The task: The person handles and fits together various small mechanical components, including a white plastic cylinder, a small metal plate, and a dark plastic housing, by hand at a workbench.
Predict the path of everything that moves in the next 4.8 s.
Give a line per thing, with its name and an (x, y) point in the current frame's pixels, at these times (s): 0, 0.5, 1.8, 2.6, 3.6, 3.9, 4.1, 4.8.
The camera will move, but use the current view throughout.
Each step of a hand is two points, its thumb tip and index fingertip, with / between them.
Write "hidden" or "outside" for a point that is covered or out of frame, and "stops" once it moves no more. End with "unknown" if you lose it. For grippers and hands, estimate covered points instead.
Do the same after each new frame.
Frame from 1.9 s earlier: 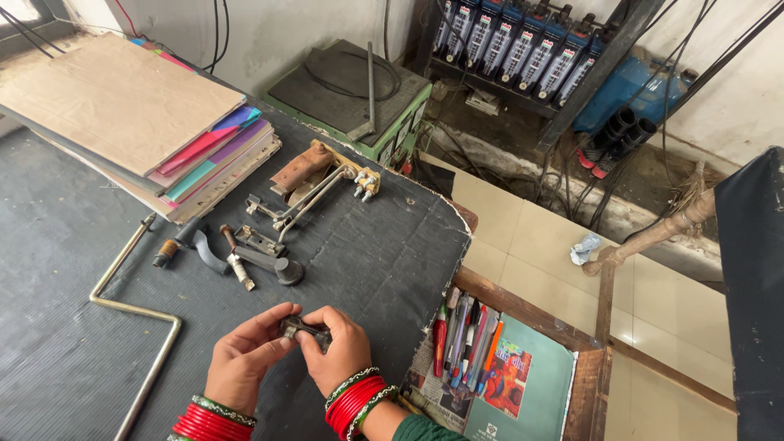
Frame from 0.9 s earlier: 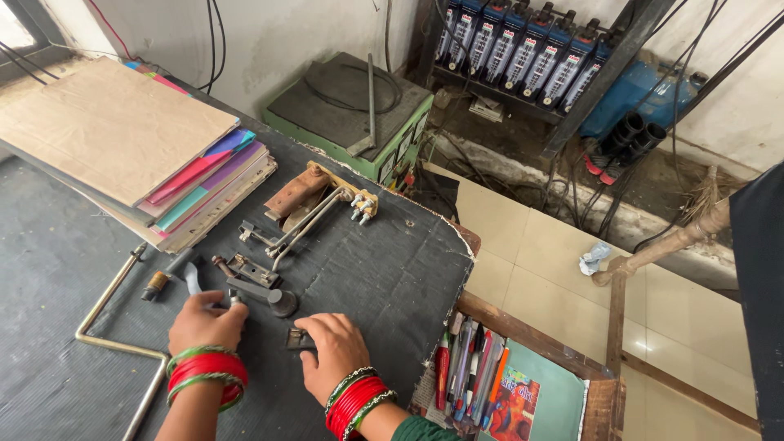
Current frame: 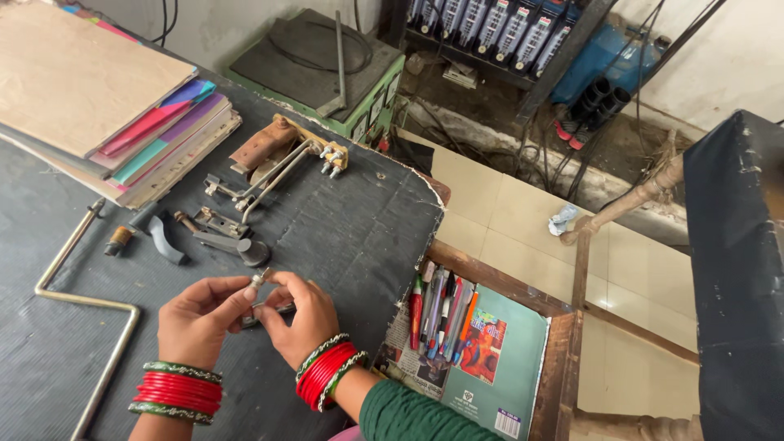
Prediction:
white cylindrical fuse: (256, 283) (286, 306) (140, 406) (207, 424) (215, 420) stops
left hand: (247, 290)/(246, 281) (267, 308)/(263, 284) (105, 380)/(118, 373) (185, 404)/(165, 392) (385, 389)/(379, 376) outside/(327, 437) outside outside
right hand: (258, 309)/(266, 280) (285, 308)/(284, 308) (160, 414)/(164, 424) outside/(221, 425) (414, 420)/(405, 404) outside outside outside

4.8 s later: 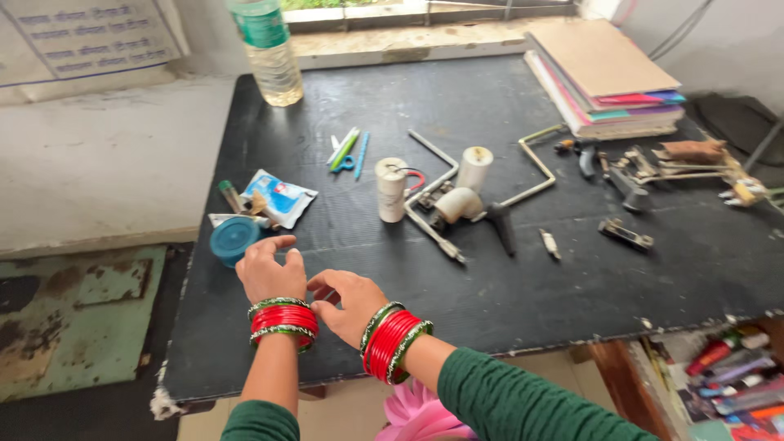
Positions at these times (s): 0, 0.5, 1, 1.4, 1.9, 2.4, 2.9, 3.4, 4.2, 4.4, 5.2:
white cylindrical fuse: (550, 244) (550, 244) (550, 244) (550, 244) (550, 244) (550, 244) (517, 241) (583, 229) (580, 232) (582, 237) (565, 252)
round blue plastic container: (234, 238) (238, 232) (324, 255) (353, 249) (481, 264) (574, 292) (581, 268) (569, 251) (563, 252) (563, 252) (556, 259)
left hand: (292, 252)/(292, 243) (260, 250)/(234, 222) (337, 271)/(323, 240) (334, 230)/(347, 240) (462, 223)/(467, 228) (558, 270)/(546, 264) (515, 253)/(513, 239) (560, 223)/(570, 216) (562, 225)/(566, 223) (561, 223)/(568, 222) (557, 236)/(561, 234)
right hand: (316, 305)/(311, 290) (278, 293)/(278, 277) (325, 265)/(336, 244) (349, 236)/(371, 226) (484, 264)/(485, 237) (579, 297)/(587, 278) (581, 276)/(602, 255) (554, 264)/(587, 235) (587, 238)/(576, 233) (579, 239)/(580, 232) (554, 261)/(577, 244)

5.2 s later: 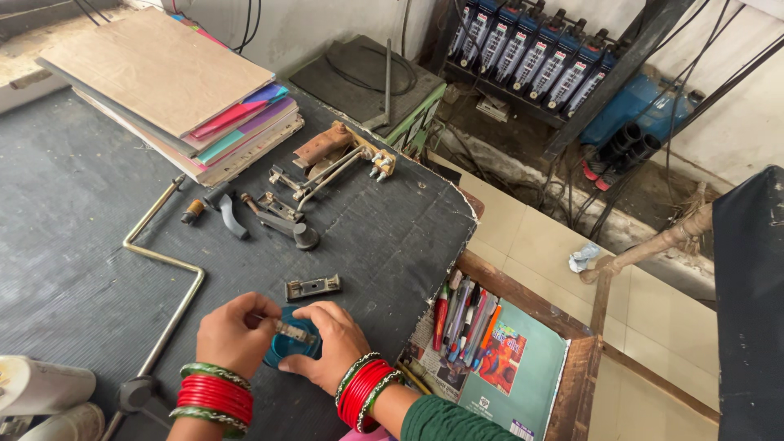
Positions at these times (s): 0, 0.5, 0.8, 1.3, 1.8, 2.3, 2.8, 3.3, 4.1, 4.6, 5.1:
short brass and orange cylinder: (194, 209) (194, 209) (194, 209) (194, 209) (194, 209) (194, 209) (194, 209) (221, 227) (271, 259) (274, 279) (278, 307)
gray lever handle with round hub: (293, 230) (293, 230) (293, 230) (293, 230) (293, 230) (293, 230) (308, 245) (293, 253) stops
dark fuse holder with metal clips: (281, 208) (281, 208) (281, 208) (281, 208) (281, 208) (281, 208) (281, 208) (280, 217) (287, 226) stops
left hand: (271, 320)/(275, 312) (280, 333)/(285, 324) (285, 341)/(293, 323) (290, 343)/(292, 326) (290, 256)/(286, 251) (286, 232)/(285, 227) (303, 242)/(305, 238) (208, 226)/(202, 205) (250, 257)/(254, 251) (255, 270)/(275, 274) (274, 308)/(271, 295)
right hand: (282, 364)/(298, 314) (294, 352)/(298, 318) (296, 355)/(297, 321) (294, 348)/(301, 316) (300, 284)/(306, 254) (310, 259)/(315, 233) (299, 267)/(307, 229) (283, 284)/(275, 235) (268, 263)/(271, 253) (266, 291)/(269, 267) (284, 320)/(285, 305)

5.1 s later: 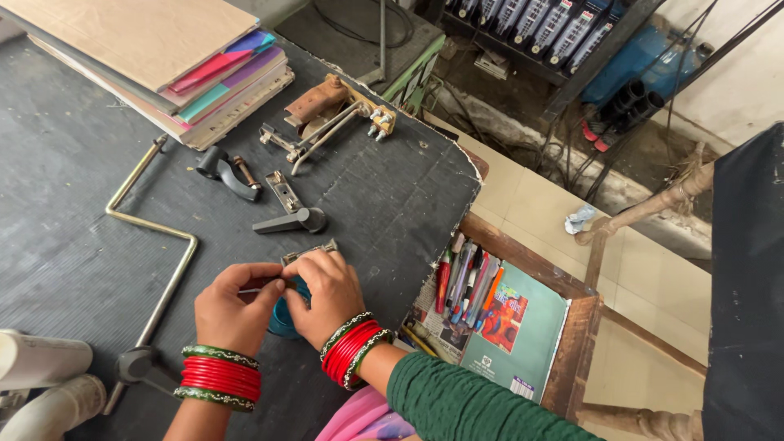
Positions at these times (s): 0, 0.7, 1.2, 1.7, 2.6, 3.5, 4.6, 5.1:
short brass and orange cylinder: (283, 279) (292, 316) (290, 316) (288, 315) hidden (290, 320) stops
thin brown cartridge fuse: (246, 173) (246, 173) (246, 173) (246, 173) (246, 173) (246, 173) hidden (266, 177)
dark fuse holder with metal clips: (284, 192) (284, 192) (284, 192) (284, 192) (284, 192) (284, 192) (293, 193) (301, 188)
left hand: (278, 279)/(274, 266) (287, 311)/(282, 308) (279, 320)/(284, 303) (284, 319)/(286, 304) (263, 298)/(274, 287) (270, 217)/(267, 215) (258, 185)/(248, 179) (269, 195)/(264, 167)
right hand: (288, 291)/(290, 276) (278, 343)/(293, 280) (282, 342)/(297, 297) (294, 322)/(308, 307) (289, 318)/(294, 308) (308, 238)/(307, 232) (298, 256)/(289, 199) (300, 250)/(303, 194)

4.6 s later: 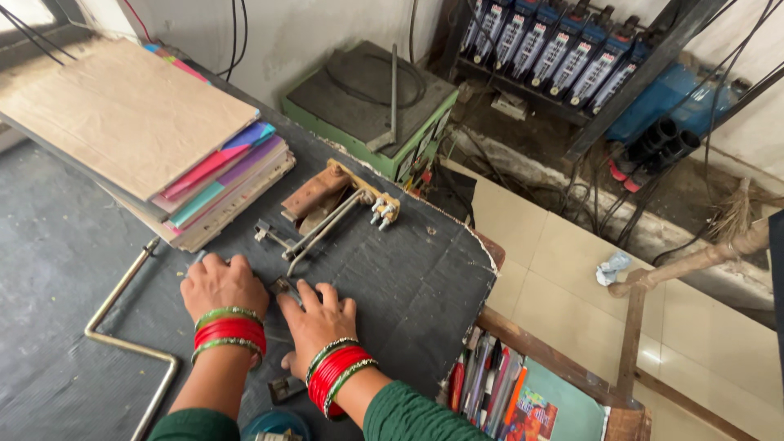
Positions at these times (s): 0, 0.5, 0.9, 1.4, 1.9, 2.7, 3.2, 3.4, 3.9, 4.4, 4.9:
thin brown cartridge fuse: hidden (252, 284) (269, 400) hidden hidden hidden hidden hidden hidden hidden hidden
gray lever handle with round hub: hidden (290, 335) (296, 342) (296, 342) (296, 342) (296, 342) (329, 319) (355, 294) (369, 303) (383, 312) (383, 312)
dark fuse holder with metal clips: (287, 290) (293, 291) (299, 305) (299, 305) (299, 305) (300, 314) (327, 284) (357, 271) (360, 258) (365, 271) (365, 271)
left hand: (251, 277)/(241, 271) (255, 304)/(251, 271) (264, 417)/(272, 377) outside outside (266, 289)/(265, 281) (316, 298)/(310, 281) (339, 279)/(345, 267) (289, 274)/(297, 269) (267, 272)/(266, 221) (271, 259)/(258, 212)
right hand: (290, 366)/(282, 297) (291, 363)/(296, 297) (314, 388)/(299, 363) (289, 425)/(281, 409) (296, 439)/(276, 405) (315, 336)/(308, 317) (318, 337)/(329, 294) (353, 316)/(361, 272) (325, 323)/(323, 282) (294, 342)/(289, 308) (304, 341)/(301, 308)

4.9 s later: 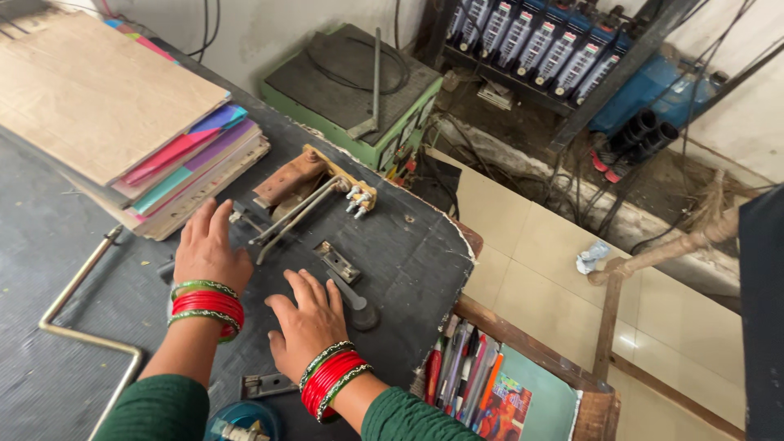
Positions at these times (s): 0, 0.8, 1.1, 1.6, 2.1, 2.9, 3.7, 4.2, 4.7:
curved gray handle: (168, 272) (168, 272) (168, 272) (168, 272) (168, 272) (168, 272) (156, 312) (174, 301) (284, 313)
dark fuse holder with metal clips: (249, 219) (239, 304) (249, 327) (286, 357) (284, 364) (294, 343) (264, 357) stops
left hand: (241, 252)/(227, 203) (222, 310)/(233, 277) (237, 337)/(248, 309) (275, 373)/(277, 353) (276, 410)/(292, 339) (278, 352)/(299, 316) (161, 320)/(160, 302) (190, 326)/(156, 288) (260, 321)/(279, 303)
right hand: (274, 336)/(270, 303) (274, 348)/(273, 311) (276, 357)/(277, 323) (326, 357)/(313, 327) (292, 399)/(291, 354) (325, 344)/(328, 321) (260, 379)/(249, 351) (266, 378)/(253, 337) (290, 352)/(301, 331)

